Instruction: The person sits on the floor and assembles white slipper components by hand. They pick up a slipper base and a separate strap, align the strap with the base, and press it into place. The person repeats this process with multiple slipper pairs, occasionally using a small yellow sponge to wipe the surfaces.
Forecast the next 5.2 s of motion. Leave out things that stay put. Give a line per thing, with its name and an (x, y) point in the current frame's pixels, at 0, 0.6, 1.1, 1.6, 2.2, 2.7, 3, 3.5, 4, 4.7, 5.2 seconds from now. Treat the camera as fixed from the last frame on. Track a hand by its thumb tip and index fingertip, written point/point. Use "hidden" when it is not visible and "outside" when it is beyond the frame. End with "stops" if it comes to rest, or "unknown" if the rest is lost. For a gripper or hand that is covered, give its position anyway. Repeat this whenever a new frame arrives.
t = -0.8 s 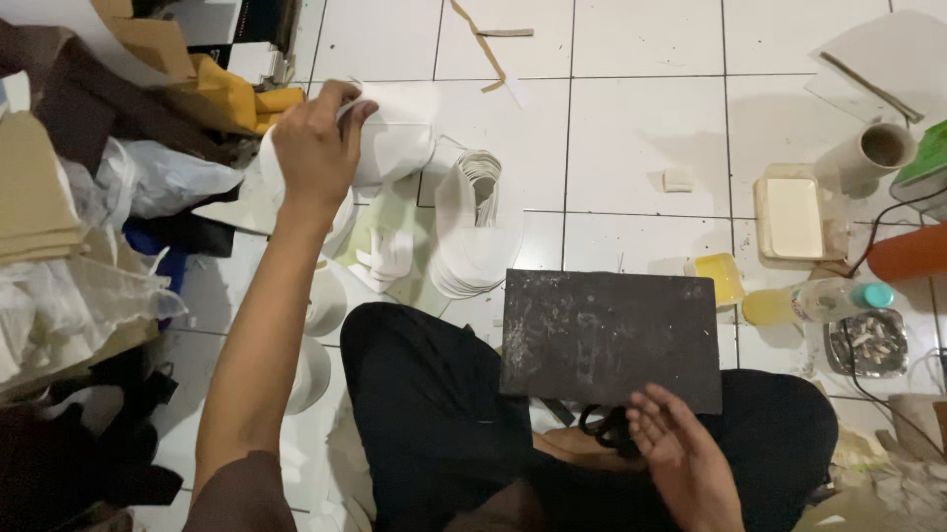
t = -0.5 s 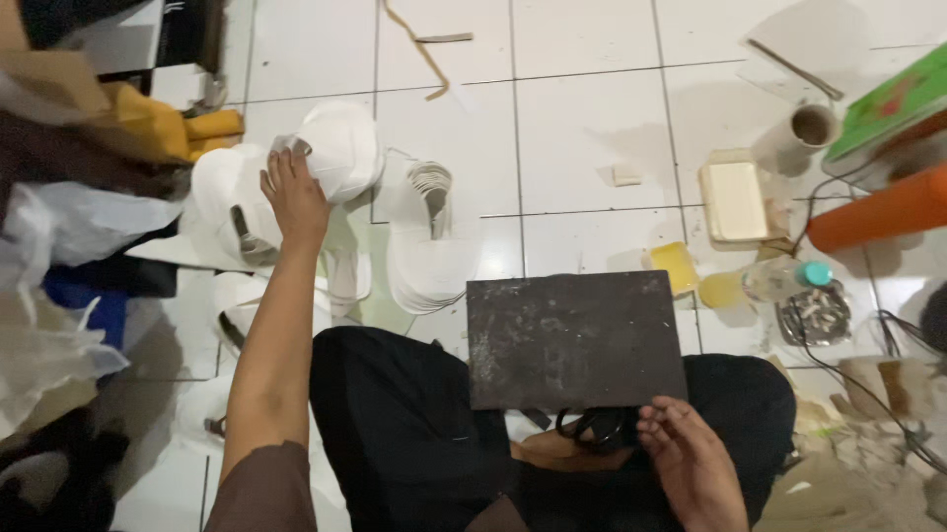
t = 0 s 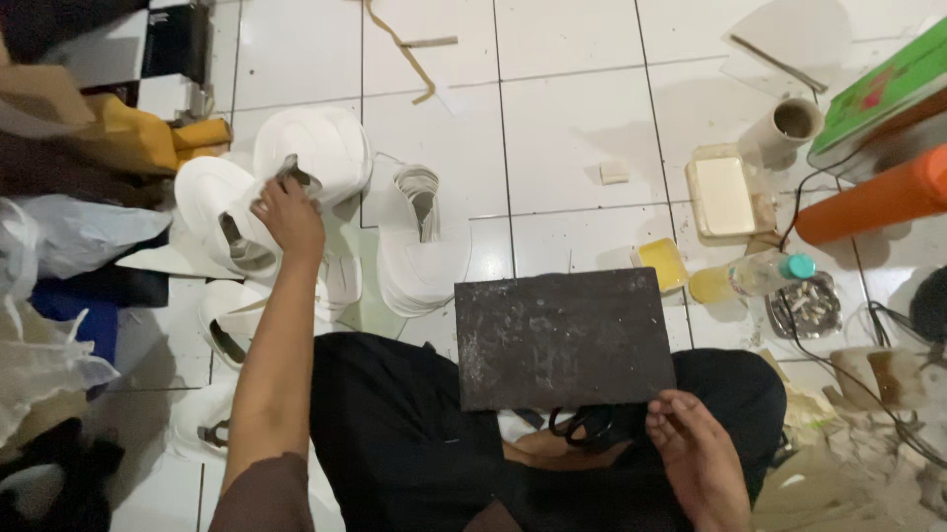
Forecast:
white slipper upper: (422, 244) (421, 230) (415, 226) (422, 211) (445, 302) (487, 439) (484, 438) (498, 470) (507, 493) (528, 528) (522, 524)
small yellow glue tub: (661, 265) (661, 265) (675, 240) (630, 367) (633, 382) stops
left hand: (304, 209)/(299, 193) (457, 250)/(385, 236) (440, 241)/(383, 244) (400, 200)/(400, 206) (404, 319)/(412, 272) (460, 423)/(507, 367) (464, 444)/(519, 419) (474, 460)/(502, 427) (493, 497)/(507, 445) (513, 527)/(529, 472) (494, 498)/(507, 451)
right hand: (679, 414)/(668, 407) (682, 315)/(694, 291) (664, 275)/(708, 217) (620, 409)/(678, 343) (631, 433)/(712, 382) (619, 449)/(648, 405) (607, 427)/(633, 390) (644, 430)/(649, 416) outside/(659, 515) outside/(601, 530) outside

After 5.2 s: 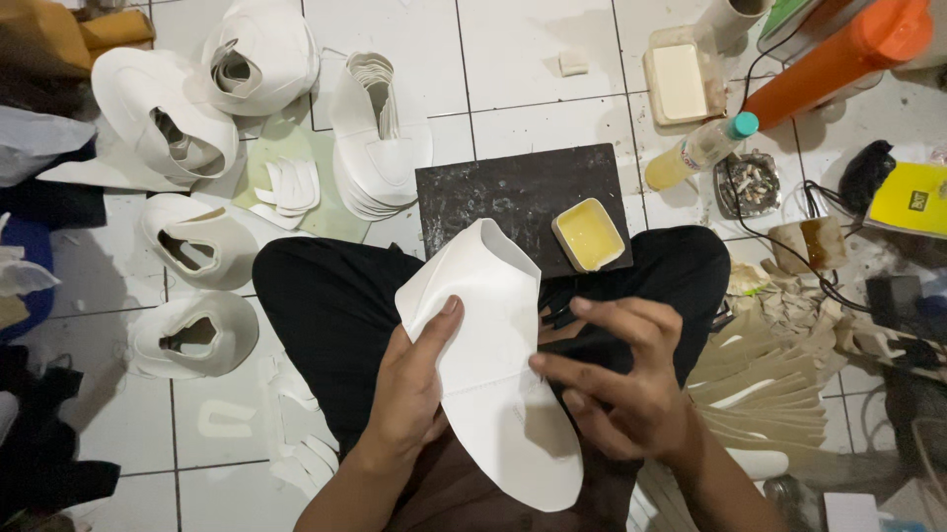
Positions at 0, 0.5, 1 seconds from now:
white slipper upper: (485, 355) (543, 325) (592, 308)
left hand: (455, 311)/(468, 287) (325, 345)/(369, 329) (326, 407)/(321, 424)
right hand: (575, 395)/(540, 367) (573, 354)/(645, 281) (626, 354)/(638, 339)

